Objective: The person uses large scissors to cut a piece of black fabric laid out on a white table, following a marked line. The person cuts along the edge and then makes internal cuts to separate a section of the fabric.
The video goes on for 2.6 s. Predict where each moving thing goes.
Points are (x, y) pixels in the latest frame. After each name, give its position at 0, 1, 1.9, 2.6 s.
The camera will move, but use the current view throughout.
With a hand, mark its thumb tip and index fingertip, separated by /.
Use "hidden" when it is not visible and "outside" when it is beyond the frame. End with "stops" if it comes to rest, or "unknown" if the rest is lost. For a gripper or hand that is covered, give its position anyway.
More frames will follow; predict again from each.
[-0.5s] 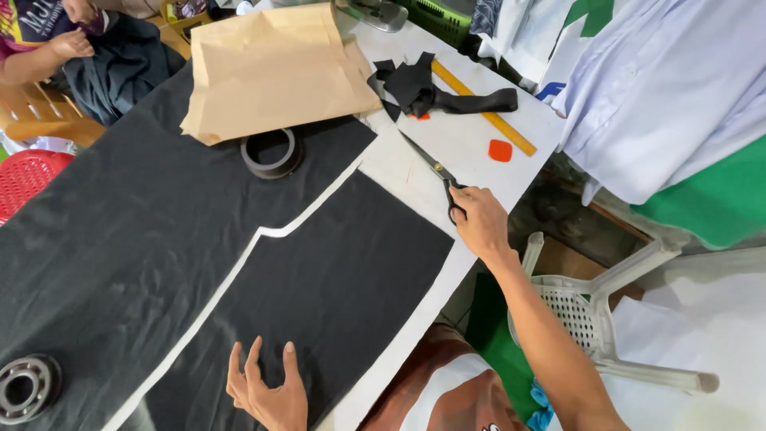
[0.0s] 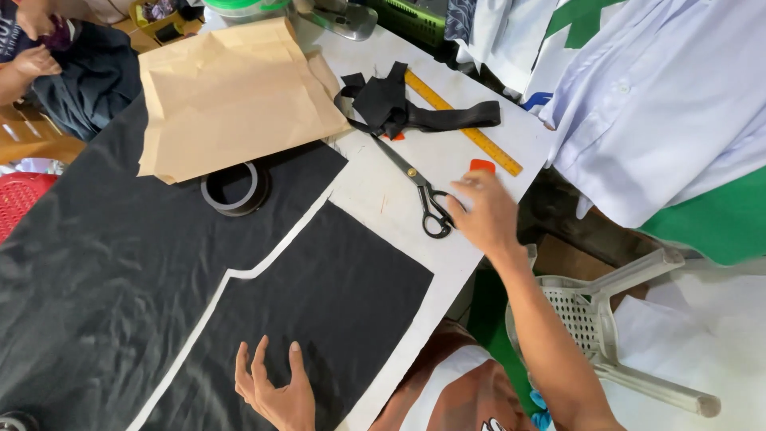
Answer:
yellow ruler: (462, 122) (454, 119) (545, 156) (359, 321)
orange tailor's chalk: (482, 168) (499, 172) (612, 259) (403, 428)
left hand: (294, 347)/(268, 339) (310, 331)/(290, 320) (326, 341)/(317, 323) (361, 342)/(361, 333)
right hand: (447, 199)/(453, 183) (488, 177)/(500, 173) (580, 246)/(594, 242) (381, 425)/(386, 420)

